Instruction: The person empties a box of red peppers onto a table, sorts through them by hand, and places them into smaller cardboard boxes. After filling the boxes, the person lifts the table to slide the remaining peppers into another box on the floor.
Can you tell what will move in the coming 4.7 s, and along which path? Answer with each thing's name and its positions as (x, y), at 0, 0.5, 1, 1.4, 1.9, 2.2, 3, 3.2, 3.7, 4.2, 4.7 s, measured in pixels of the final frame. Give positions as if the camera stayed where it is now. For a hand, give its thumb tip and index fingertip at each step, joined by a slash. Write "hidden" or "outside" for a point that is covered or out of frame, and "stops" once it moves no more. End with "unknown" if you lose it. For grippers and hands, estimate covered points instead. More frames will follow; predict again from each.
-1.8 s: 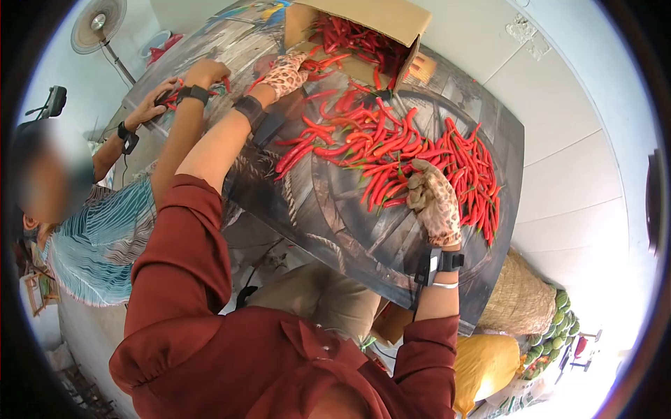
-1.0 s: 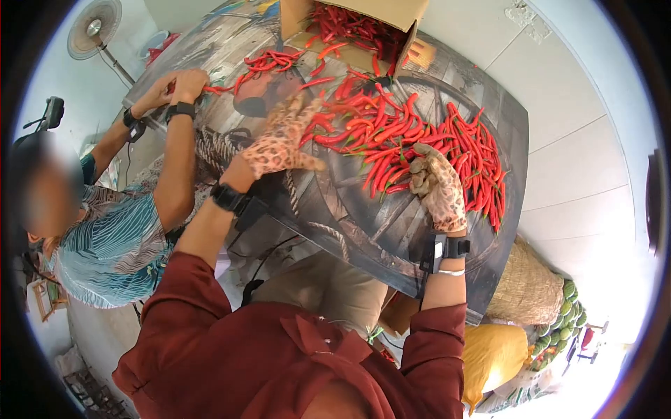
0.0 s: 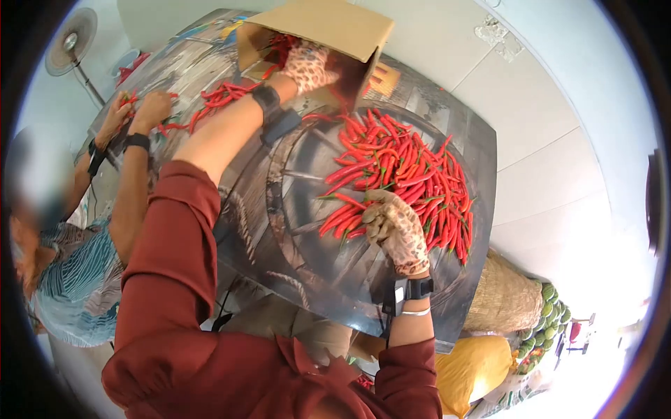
loose pile of red peppers: (386, 162) (386, 162) (386, 162) (386, 162) (386, 162) (381, 159) (352, 152) (352, 150) (377, 148) (359, 141) (358, 149)
left hand: (337, 75)/(328, 50) (296, 51)/(304, 46) (298, 56)/(305, 54) (308, 65)/(309, 59) (304, 102)/(314, 67) (289, 127)/(305, 96) (285, 143)/(304, 114) (303, 128)/(313, 97) (322, 92)/(330, 68) (296, 134)/(315, 111) (274, 131)/(292, 105)

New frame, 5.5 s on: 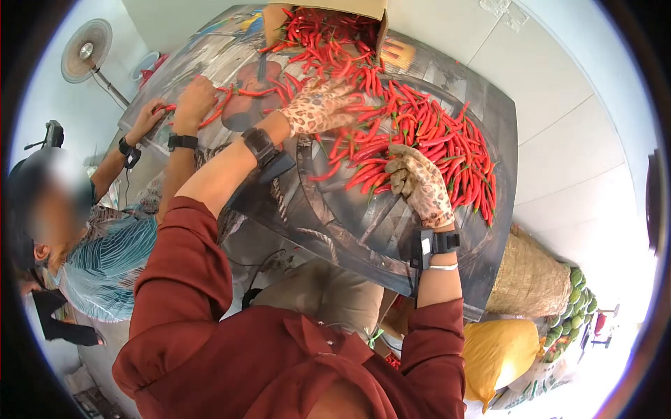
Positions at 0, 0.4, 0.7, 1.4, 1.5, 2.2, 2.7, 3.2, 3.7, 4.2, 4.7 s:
loose pile of red peppers: (390, 117) (379, 118) (370, 120) (354, 115) (354, 116) (360, 121) (367, 122) (376, 122) (385, 119) stops
left hand: (349, 119)/(352, 94) (290, 93)/(286, 77) (263, 94)/(267, 75) (297, 169)/(291, 128) (320, 175)/(321, 134) (256, 108)/(244, 85) (293, 88)/(284, 69) (348, 93)/(346, 76) (327, 118)/(333, 108) (320, 134)/(326, 123) (311, 131)/(318, 122)

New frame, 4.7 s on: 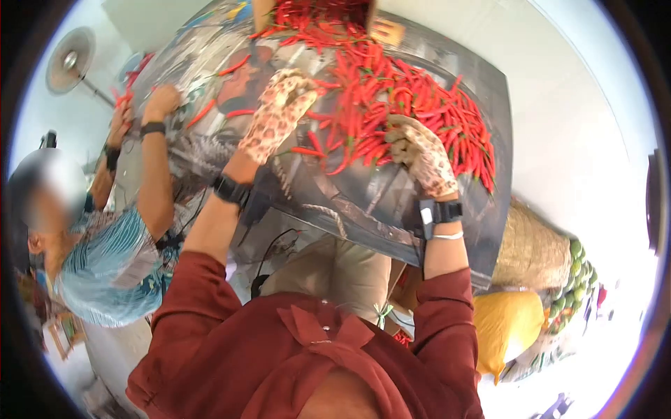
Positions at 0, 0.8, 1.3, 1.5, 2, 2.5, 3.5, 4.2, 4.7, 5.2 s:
loose pile of red peppers: (372, 96) (372, 96) (372, 96) (372, 96) (372, 96) (372, 96) (389, 97) stops
few small red pepper pieces: hidden (439, 298) (388, 340) hidden hidden hidden hidden hidden hidden hidden
left hand: (310, 107)/(317, 98) (396, 246)/(406, 242) (399, 244)/(400, 242) (396, 240)/(398, 238) (397, 240)/(399, 236) (371, 204)/(375, 163) (386, 148)/(376, 90) (384, 146)/(375, 94) stops
right hand: (407, 130)/(390, 121) (447, 304)/(442, 286) (395, 336)/(393, 332) (402, 333)/(401, 330) (470, 314)/(470, 308) (514, 227)/(524, 209) (404, 126)/(444, 97) (414, 126)/(438, 91) (433, 124)/(445, 97) (462, 106)/(470, 90)

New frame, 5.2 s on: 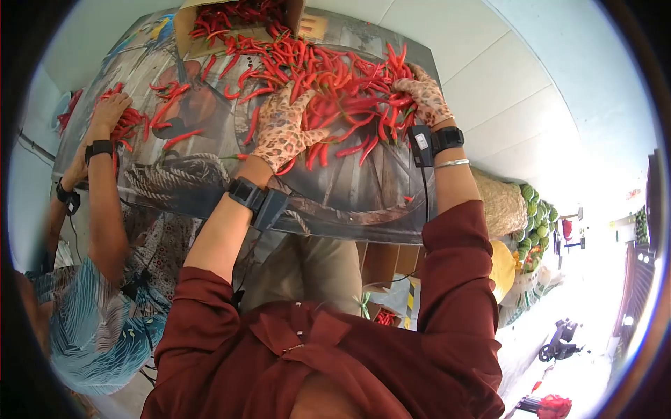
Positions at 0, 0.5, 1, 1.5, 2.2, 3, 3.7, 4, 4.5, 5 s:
small cardboard box full of red peppers: (384, 317) (384, 317) (384, 317) (384, 317) (384, 317) (384, 317) (377, 330) (372, 329) (361, 326) (363, 326)
handful of red peppers: (401, 89) (437, 104) (477, 244) (415, 287) hidden hidden hidden hidden hidden hidden
left hand: (323, 133)/(309, 91) (323, 132)/(310, 90) (326, 134)/(314, 91) (318, 129)/(317, 96) (329, 133)/(317, 93) (323, 130)/(318, 94) (301, 119)/(313, 101) (300, 125)/(320, 103) (366, 201)/(383, 183) (366, 217)/(387, 192)
right hand: (395, 86)/(399, 69) (439, 98)/(437, 82) (485, 249)/(484, 223) (415, 290)/(417, 278) (390, 270)/(390, 265) (464, 236)/(462, 232) (371, 357)/(376, 360) (373, 357)/(373, 361) (344, 353)/(344, 354) (344, 359)/(342, 360)

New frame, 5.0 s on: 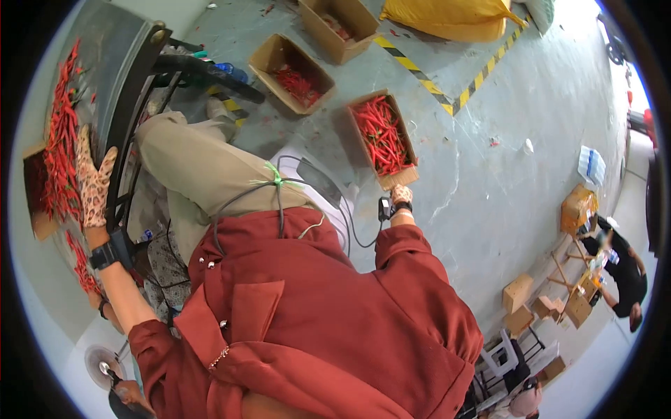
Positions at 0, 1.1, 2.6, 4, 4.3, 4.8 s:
small cardboard box full of red peppers: (382, 136) (327, 139) stops
left hand: (107, 148)/(86, 126) (62, 189)/(49, 200) (58, 189)/(50, 182) (59, 185)/(54, 176) stops
right hand: (393, 190)/(394, 191) (69, 93)/(77, 64) (63, 163)/(49, 152) unknown

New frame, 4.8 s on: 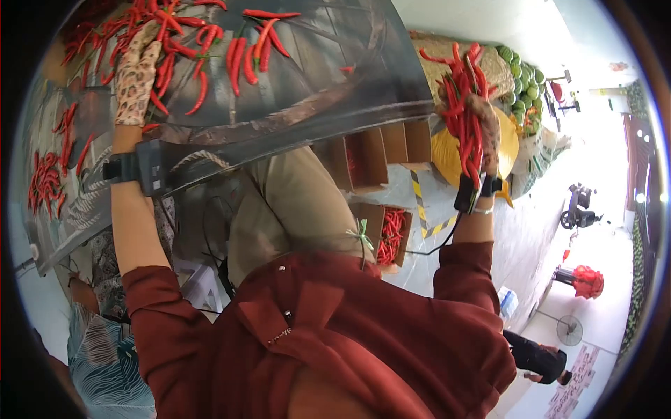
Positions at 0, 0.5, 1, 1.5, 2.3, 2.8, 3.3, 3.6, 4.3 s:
loose pile of red peppers: (173, 37) (173, 37) (173, 37) (173, 37) (173, 7) (162, 15) (163, 18) (170, 23) (206, 30)
handful of red peppers: (462, 110) (423, 167) (370, 164) (360, 162) hidden hidden hidden hidden hidden
left hand: (151, 48)/(152, 29) (148, 45)/(151, 24) (156, 42)/(155, 19) (150, 53)/(147, 36) (159, 47)/(154, 26) (161, 46)/(156, 25) (163, 47)/(156, 25) (165, 48)/(156, 24) (158, 44)/(148, 26)
right hand: (472, 99)/(455, 85) (421, 165)/(419, 149) (372, 155)/(378, 142) (403, 134)/(401, 130) outside outside outside (168, 0)/outside outside

